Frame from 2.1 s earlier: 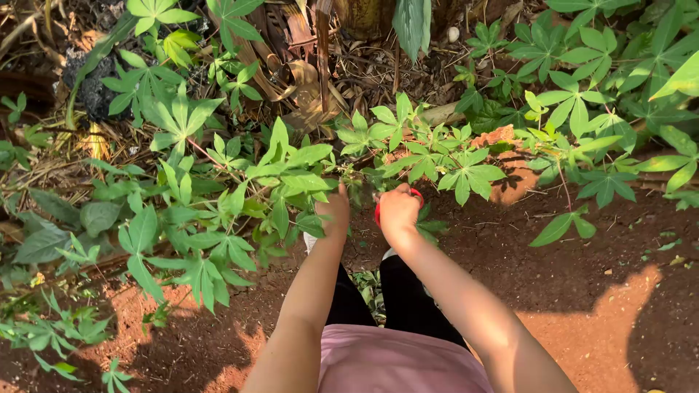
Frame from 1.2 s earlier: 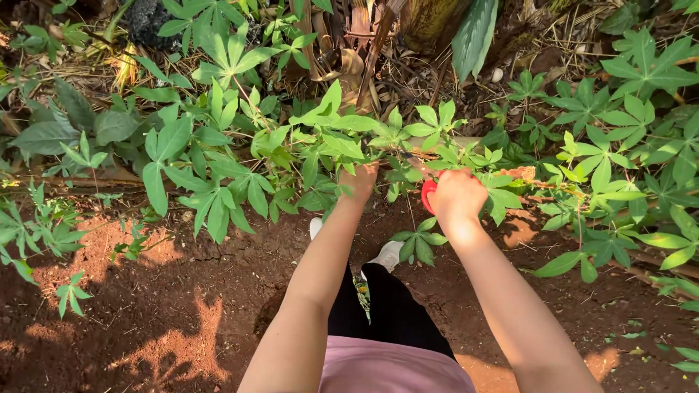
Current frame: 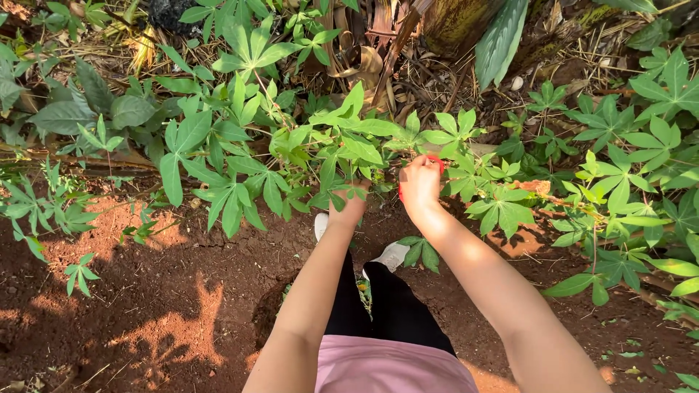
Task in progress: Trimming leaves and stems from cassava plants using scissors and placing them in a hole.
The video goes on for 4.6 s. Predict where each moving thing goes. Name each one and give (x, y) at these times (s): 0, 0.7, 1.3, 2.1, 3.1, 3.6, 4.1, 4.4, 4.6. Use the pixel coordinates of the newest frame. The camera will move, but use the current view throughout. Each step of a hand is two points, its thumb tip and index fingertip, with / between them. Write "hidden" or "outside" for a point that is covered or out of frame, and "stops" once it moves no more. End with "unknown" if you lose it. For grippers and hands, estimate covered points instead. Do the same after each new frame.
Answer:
red-handled scissors: (417, 169) (425, 163) (432, 168) (433, 114) outside outside outside outside outside
left hand: (358, 192)/(365, 182) (359, 188)/(361, 184) (360, 186)/(367, 178) (365, 132)/(378, 114) outside outside outside outside outside
right hand: (415, 174)/(421, 171) (415, 172)/(419, 171) (436, 176)/(444, 171) (451, 128)/(467, 112) outside outside outside outside outside

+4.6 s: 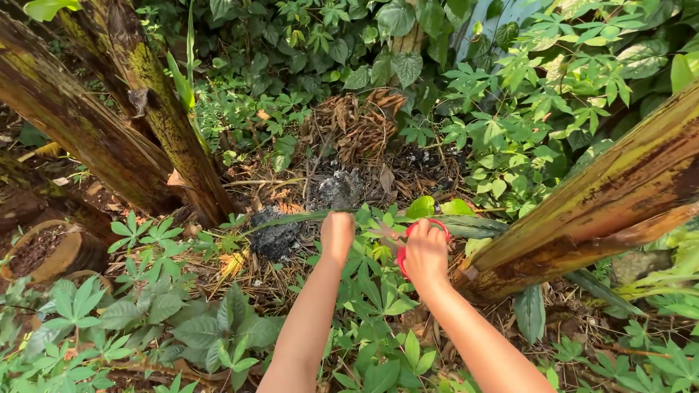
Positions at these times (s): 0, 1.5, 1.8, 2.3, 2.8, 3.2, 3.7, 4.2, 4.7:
red-handled scissors: (403, 242) (408, 267) (422, 285) (440, 316) (450, 382) (446, 391) outside stops
left hand: (349, 221)/(348, 224) (326, 251)/(328, 231) (352, 275)/(362, 258) (402, 299)/(408, 292) (391, 368)/(384, 366) (397, 391)/(401, 368) outside/(408, 386) outside/(406, 391) outside/(407, 392)
right hand: (417, 246)/(425, 234) (414, 279)/(422, 269) (423, 297)/(438, 292) (433, 328)/(451, 316) outside/(467, 389) outside outside outside outside

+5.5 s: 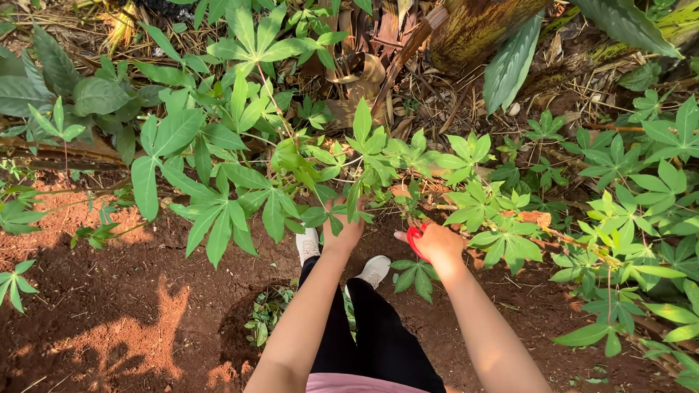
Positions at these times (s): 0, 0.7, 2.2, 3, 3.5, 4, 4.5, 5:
red-handled scissors: (414, 230) (418, 243) (394, 221) (395, 219) (394, 220) (390, 212) (387, 209) (391, 214)
left hand: (359, 213)/(364, 197) (354, 215)/(347, 209) (348, 180)/(340, 175) (349, 193)/(355, 177) (355, 188)/(350, 187) (351, 199)/(345, 190) (352, 198)/(348, 183) (341, 193)/(336, 189)
right hand: (395, 236)/(427, 245) (397, 259)/(440, 260) (399, 234)/(414, 227) (393, 233)/(414, 222) (395, 233)/(413, 223) (398, 218)/(406, 213) (396, 218)/(402, 213) (402, 221)/(406, 220)

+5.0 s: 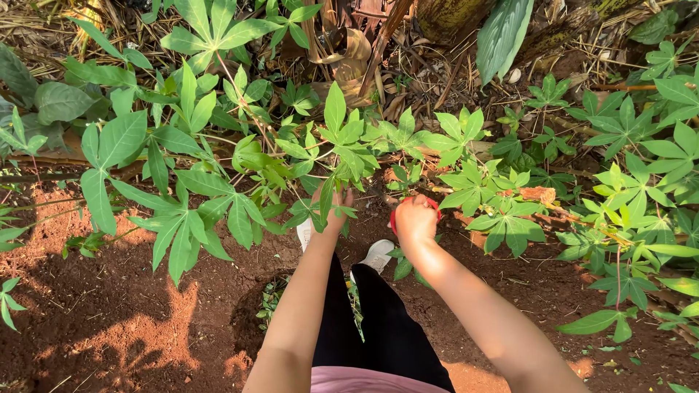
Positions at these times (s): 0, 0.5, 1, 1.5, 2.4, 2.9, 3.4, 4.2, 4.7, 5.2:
red-handled scissors: (400, 210) (406, 210) (411, 195) (419, 199) (414, 205) (414, 206) (421, 210) (447, 223) (450, 227) (450, 241)
left hand: (348, 191)/(342, 187) (363, 181)/(355, 176) (364, 160)/(370, 153) (384, 175)/(378, 155) (373, 221)/(377, 196) (374, 221)/(377, 196) (369, 219)/(373, 197) (372, 212)/(379, 197) (363, 212)/(373, 193) (358, 218)/(370, 198)
right hand: (411, 216)/(415, 215) (408, 213)/(425, 212) (412, 198)/(429, 201) (419, 206)/(435, 202) (418, 210)/(430, 202) (422, 205)/(429, 203) (420, 208)/(436, 212) (433, 228)/(460, 228) (447, 238)/(462, 239) (442, 248)/(463, 259)

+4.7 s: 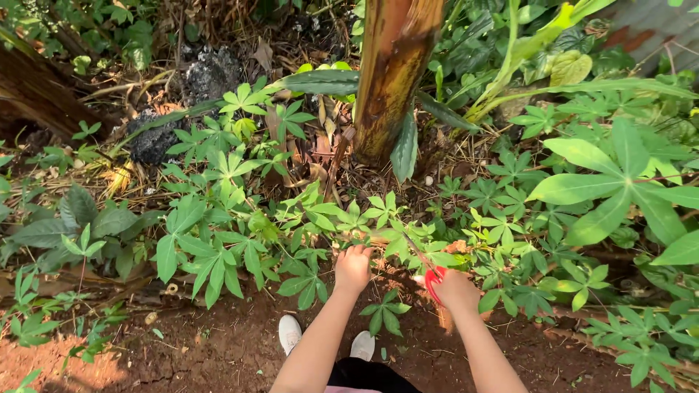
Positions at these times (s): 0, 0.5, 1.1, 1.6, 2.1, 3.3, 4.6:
red-handled scissors: (433, 272) (433, 281) (416, 286) (431, 327) outside outside outside
left hand: (364, 263)/(371, 248) (361, 269)/(369, 253) (349, 271)/(357, 264) (376, 280)/(389, 272) (425, 333)/(443, 332) outside outside
right hand: (431, 279)/(445, 282) (428, 287)/(447, 297) (399, 288)/(421, 293) (411, 323)/(435, 339) outside outside outside

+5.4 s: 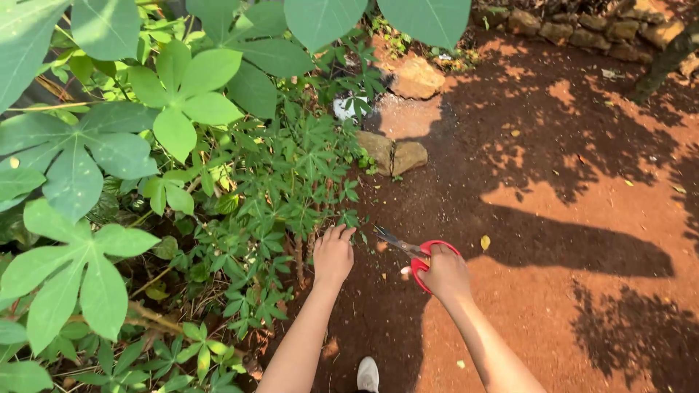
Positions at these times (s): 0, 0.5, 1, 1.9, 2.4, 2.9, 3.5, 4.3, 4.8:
red-handled scissors: (418, 254) (376, 174) (358, 141) (359, 122) (365, 122) (371, 116) (392, 123) (411, 92) (418, 77)
left hand: (347, 245)/(350, 228) (335, 175)/(335, 164) (306, 162)/(305, 146) (333, 158)/(320, 144) (341, 155)/(328, 144) (337, 161)/(328, 147) (350, 145)/(345, 132) (374, 104)/(369, 88) (388, 90)/(383, 76)
right hand: (418, 270)/(432, 251) (374, 185)/(388, 174) (352, 154)/(368, 140) (361, 135)/(366, 117) (370, 133)/(373, 118) (373, 130)/(379, 114) (392, 134)/(401, 120) (411, 101)/(420, 91) (419, 84)/(426, 75)

